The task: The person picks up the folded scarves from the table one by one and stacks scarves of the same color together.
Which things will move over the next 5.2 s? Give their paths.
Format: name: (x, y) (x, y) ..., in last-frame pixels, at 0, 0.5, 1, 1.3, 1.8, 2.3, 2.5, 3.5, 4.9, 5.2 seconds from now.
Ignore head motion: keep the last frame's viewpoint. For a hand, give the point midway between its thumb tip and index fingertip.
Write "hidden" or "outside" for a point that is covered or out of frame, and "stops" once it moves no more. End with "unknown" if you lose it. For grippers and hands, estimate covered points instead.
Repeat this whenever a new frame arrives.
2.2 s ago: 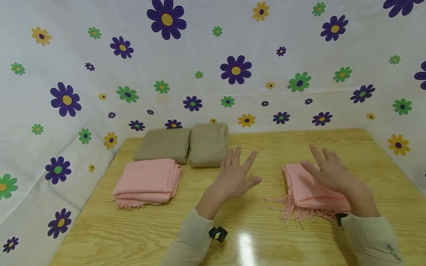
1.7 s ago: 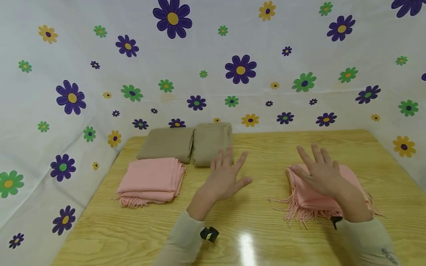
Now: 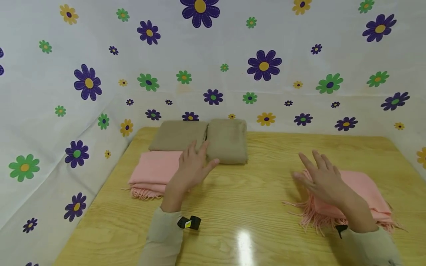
left hand: (206, 148) (199, 147) (188, 144) (182, 143) (177, 143) (161, 144) (156, 145) (146, 159) (149, 162) (148, 162)
right hand: (284, 162) (266, 161) (246, 163) (235, 164) (219, 165) (206, 167) (201, 168) (183, 179) unknown

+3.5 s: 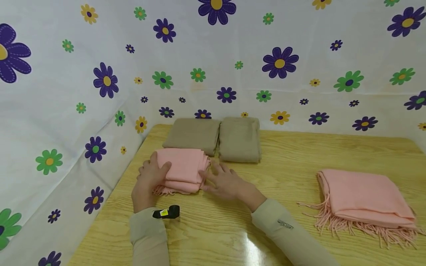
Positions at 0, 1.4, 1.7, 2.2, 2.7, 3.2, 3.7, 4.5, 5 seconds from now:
left hand: (159, 156) (162, 159) (161, 159) (161, 159) (162, 163) (161, 159) (165, 163) (168, 161) (158, 148)

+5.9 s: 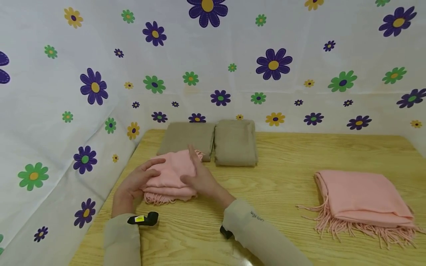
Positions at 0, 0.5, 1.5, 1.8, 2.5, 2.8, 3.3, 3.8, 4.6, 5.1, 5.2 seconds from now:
folded pink fringed scarf: (172, 175) (175, 175) (176, 177) (177, 178) (181, 180) (183, 181) (186, 181) (191, 182) (197, 182) (200, 183) (200, 183)
left hand: (161, 163) (164, 164) (166, 167) (167, 167) (170, 169) (172, 170) (175, 170) (180, 169) (185, 169) stops
right hand: (181, 158) (180, 165) (182, 169) (183, 170) (187, 172) (189, 172) (192, 174) (196, 174) (202, 173) (205, 174) (205, 174)

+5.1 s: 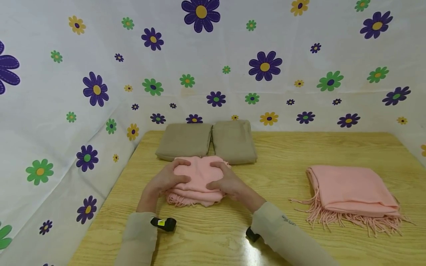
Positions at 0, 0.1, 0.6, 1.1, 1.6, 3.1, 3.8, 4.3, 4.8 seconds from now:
folded pink fringed scarf: (197, 180) (198, 180) (199, 181) (200, 182) (204, 184) (217, 188) (229, 189) (236, 190) (238, 191)
left hand: (186, 168) (186, 168) (188, 168) (189, 170) (192, 172) (203, 174) (213, 176) (219, 177) (221, 177)
right hand: (202, 172) (202, 172) (204, 172) (205, 174) (208, 176) (221, 180) (232, 180) (239, 181) (241, 180)

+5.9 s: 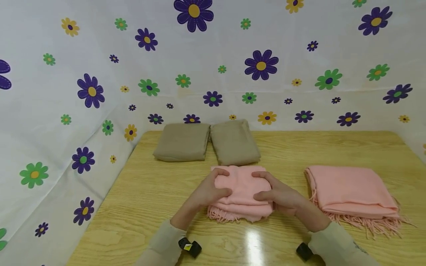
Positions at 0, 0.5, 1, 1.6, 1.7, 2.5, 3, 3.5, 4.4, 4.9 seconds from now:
folded pink fringed scarf: (242, 192) (242, 192) (245, 182) (253, 166) (254, 165) (268, 157) (277, 154) (277, 156) (286, 156) (303, 152)
left hand: (223, 178) (224, 178) (223, 168) (224, 156) (225, 155) (236, 146) (243, 146) (243, 148) (252, 147) (267, 143)
right hand: (244, 180) (244, 179) (249, 170) (258, 156) (259, 155) (276, 147) (284, 143) (284, 144) (293, 143) (310, 140)

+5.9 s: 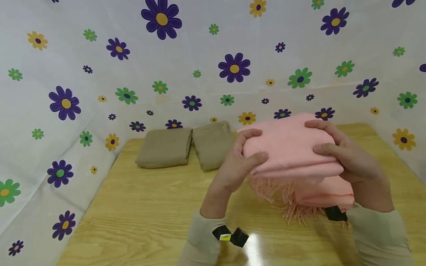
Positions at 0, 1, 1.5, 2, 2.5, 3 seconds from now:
folded pink fringed scarf: (290, 148) (297, 154) (303, 154) (319, 151) (322, 154) (329, 154)
left hand: (255, 142) (263, 147) (269, 147) (282, 145) (286, 149) (292, 151)
right hand: (296, 135) (301, 141) (308, 140) (322, 137) (325, 139) (332, 141)

